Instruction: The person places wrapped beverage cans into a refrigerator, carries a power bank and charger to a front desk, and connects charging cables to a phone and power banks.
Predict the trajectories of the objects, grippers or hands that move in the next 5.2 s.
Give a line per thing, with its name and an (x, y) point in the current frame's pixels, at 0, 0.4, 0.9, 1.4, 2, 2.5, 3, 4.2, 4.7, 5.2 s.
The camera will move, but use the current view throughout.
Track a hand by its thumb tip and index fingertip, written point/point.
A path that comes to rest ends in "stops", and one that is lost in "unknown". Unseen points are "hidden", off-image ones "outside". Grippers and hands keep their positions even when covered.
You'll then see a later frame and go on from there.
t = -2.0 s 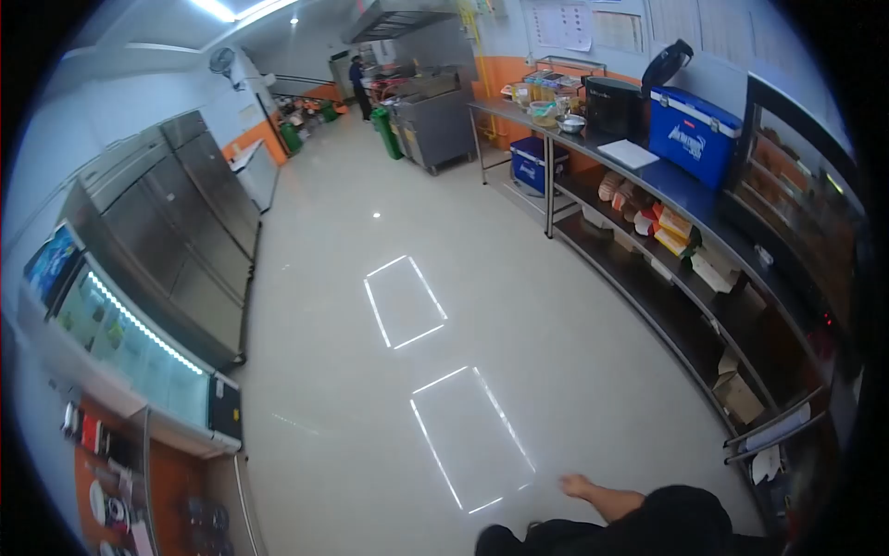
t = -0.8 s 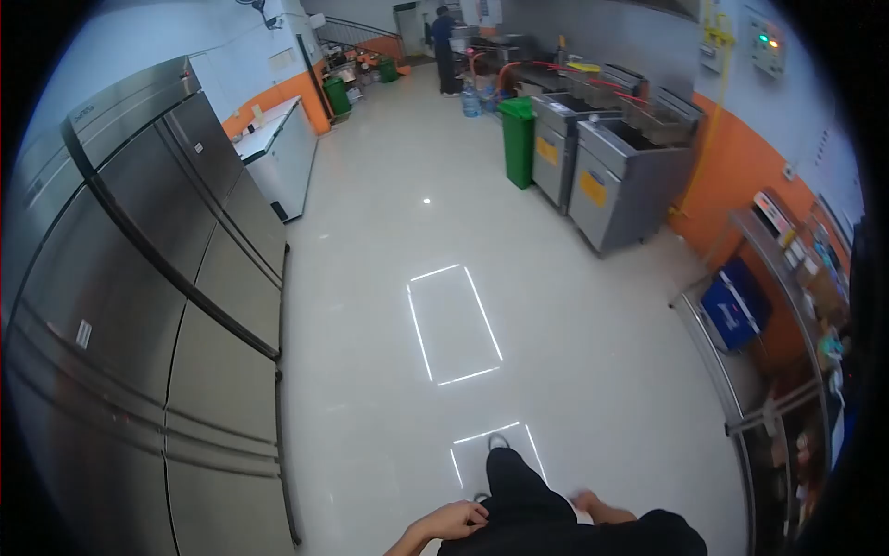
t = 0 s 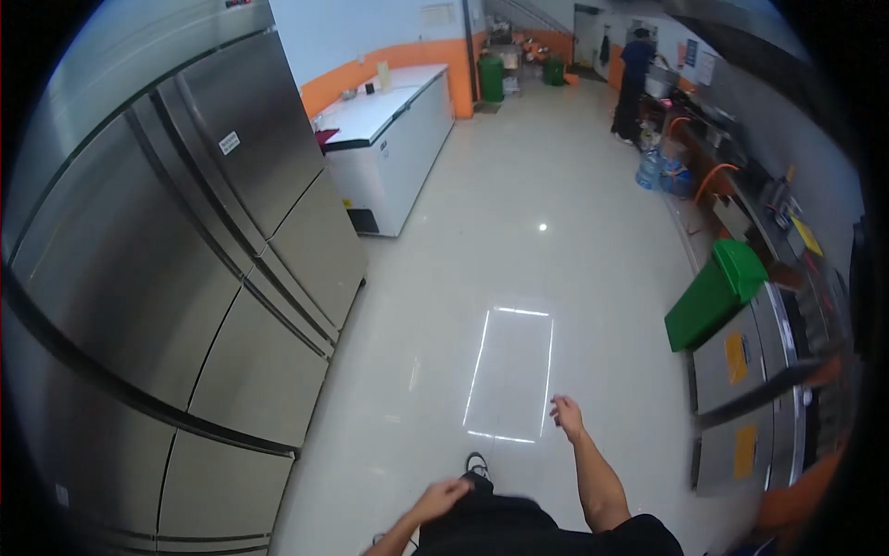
left hand: (468, 486)/(470, 488) (427, 301)/(424, 308) (401, 246)/(399, 252) (387, 109)/(388, 111) (372, 93)/(371, 93) stops
right hand: (557, 401)/(552, 409) (562, 359)/(565, 366) (478, 153)/(477, 156) (478, 159)/(478, 161) (402, 77)/(403, 77) (372, 94)/(367, 93) (372, 89)/(370, 88) unknown

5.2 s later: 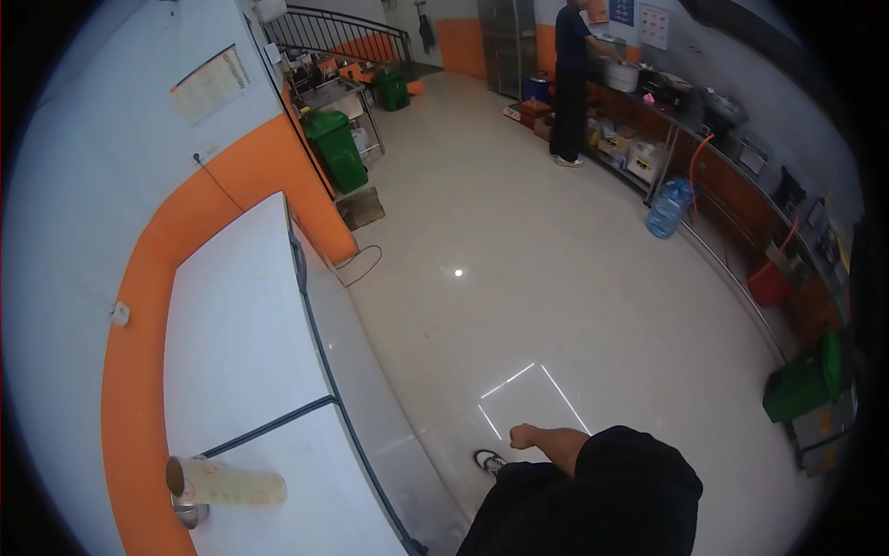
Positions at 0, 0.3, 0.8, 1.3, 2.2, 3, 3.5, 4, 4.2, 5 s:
white charger with cable: hidden hidden hidden hidden outside (343, 519) (424, 505) (467, 458) (476, 447) (478, 462)
left hand: (385, 546)/(360, 547) outside outside unknown
right hand: (510, 447)/(512, 442) (508, 479)/(510, 473) (512, 507)/(513, 499) unknown

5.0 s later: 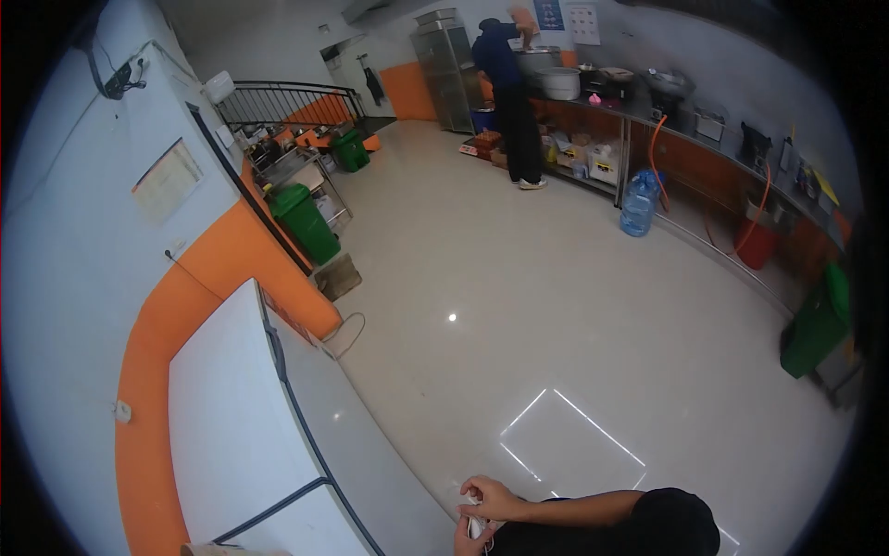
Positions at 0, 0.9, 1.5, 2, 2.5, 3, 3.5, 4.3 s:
white charger with cable: (475, 521) (447, 537) outside outside outside outside outside outside
left hand: (485, 518)/(482, 505) (461, 537)/(442, 528) outside outside outside outside outside outside
right hand: (459, 508)/(463, 494) (447, 553)/(434, 527) outside outside outside outside outside outside

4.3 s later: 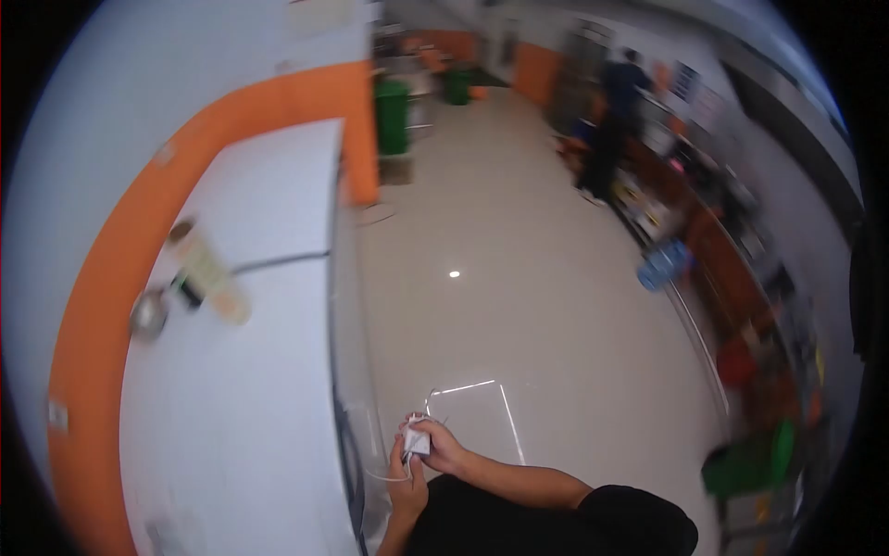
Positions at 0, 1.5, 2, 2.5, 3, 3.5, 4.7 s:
white charger with cable: (417, 441) (655, 290) (678, 238) (680, 222) (673, 260) (669, 243) (657, 212)
left hand: (415, 459)/(401, 439) (657, 294)/(653, 285) (682, 246)/(680, 238) (682, 224)/(682, 220) (710, 158)/(715, 162) (720, 159)/(724, 159) (718, 159)/(720, 160)
right hand: (413, 427)/(407, 422) (653, 283)/(650, 290) (679, 233)/(674, 236) (682, 221)/(678, 221) (674, 255)/(675, 260) (669, 241)/(670, 244) (659, 213)/(656, 213)

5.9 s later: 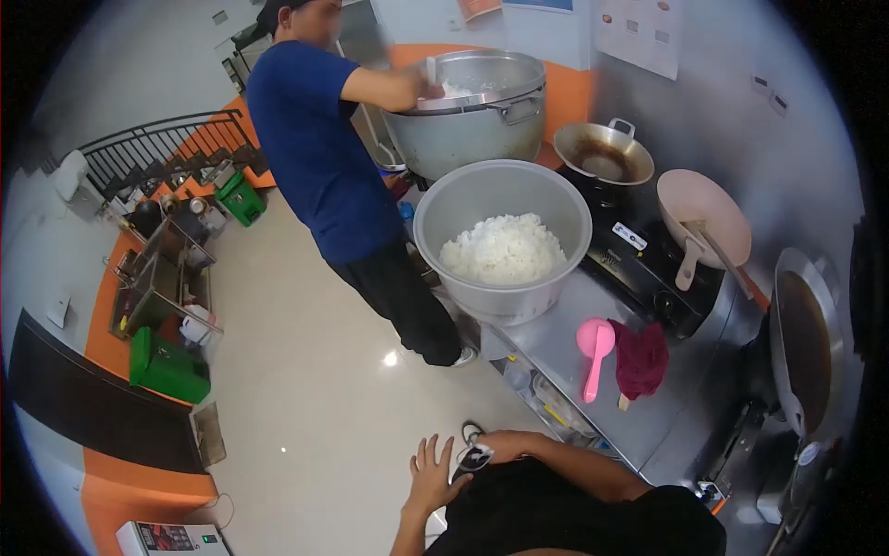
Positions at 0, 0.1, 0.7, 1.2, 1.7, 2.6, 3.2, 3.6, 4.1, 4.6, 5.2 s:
white charger with cable: (474, 457) (461, 460) (432, 437) (462, 518) outside outside (336, 536) (326, 520) (314, 505) (319, 533) outside
left hand: (470, 475)/(454, 438) (463, 472)/(449, 430) (430, 448)/(432, 438) (443, 530)/(448, 520) outside outside outside outside outside outside outside
right hand: (487, 465)/(480, 451) (476, 464)/(465, 451) (431, 444)/(415, 434) (449, 520)/(443, 524) outside outside (335, 545)/(327, 523) (322, 518)/(316, 497) (311, 494)/(319, 471) (312, 528)/(316, 502) outside

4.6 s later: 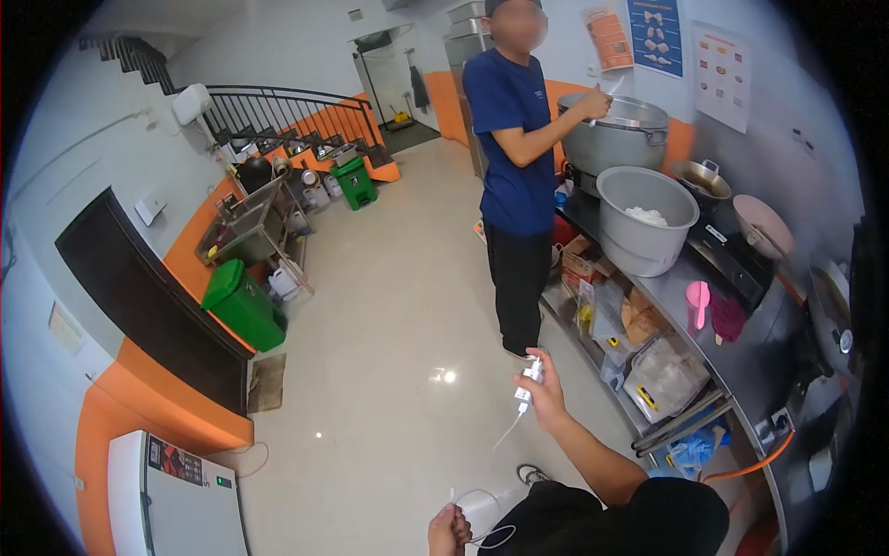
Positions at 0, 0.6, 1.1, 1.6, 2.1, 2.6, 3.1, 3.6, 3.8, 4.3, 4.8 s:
white charger with cable: (529, 379) (478, 480) (507, 416) (480, 442) (456, 468) (423, 503) outside outside outside hidden hidden
left hand: (450, 504)/(456, 519) (444, 473)/(450, 471) (485, 417)/(492, 409) (490, 436)/(478, 431) (479, 469)/(446, 458) (450, 507)/(419, 496) (426, 555)/(392, 543) outside outside outside unknown
right hand: (514, 383)/(525, 354) (475, 491)/(454, 462) (502, 424)/(492, 391) (485, 412)/(468, 391) (465, 451)/(448, 468) (419, 518)/(415, 500) outside/(382, 546) (467, 525)/(476, 519) (393, 537)/(399, 533) outside outside

